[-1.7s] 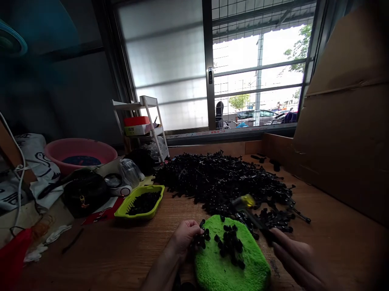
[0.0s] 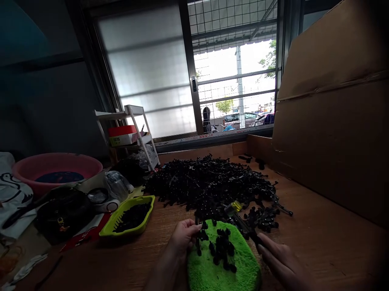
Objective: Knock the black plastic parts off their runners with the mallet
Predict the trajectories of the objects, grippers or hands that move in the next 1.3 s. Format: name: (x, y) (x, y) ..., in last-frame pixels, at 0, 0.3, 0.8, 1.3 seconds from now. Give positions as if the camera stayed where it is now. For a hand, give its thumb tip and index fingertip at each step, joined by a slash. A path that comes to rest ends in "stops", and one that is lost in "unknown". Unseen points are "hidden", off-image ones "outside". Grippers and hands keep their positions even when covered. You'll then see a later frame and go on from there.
mallet with yellow tip: (247, 229) (249, 236) stops
left hand: (203, 223)/(195, 228) (209, 228)/(200, 229) (206, 223)/(198, 228) (208, 222)/(200, 227)
right hand: (260, 244)/(250, 238) (265, 253)/(252, 242) (266, 258)/(252, 243) (266, 258)/(253, 242)

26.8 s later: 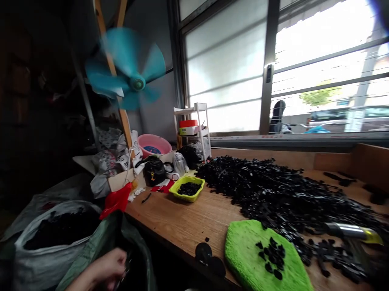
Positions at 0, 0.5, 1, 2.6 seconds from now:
mallet with yellow tip: hidden outside (383, 279) (387, 279)
small heap of black plastic parts: (273, 256) (273, 256) (272, 251) (265, 247)
left hand: (138, 268)/(132, 269) (207, 238)/(204, 244) (272, 265)/(270, 259) (242, 217)/(241, 221)

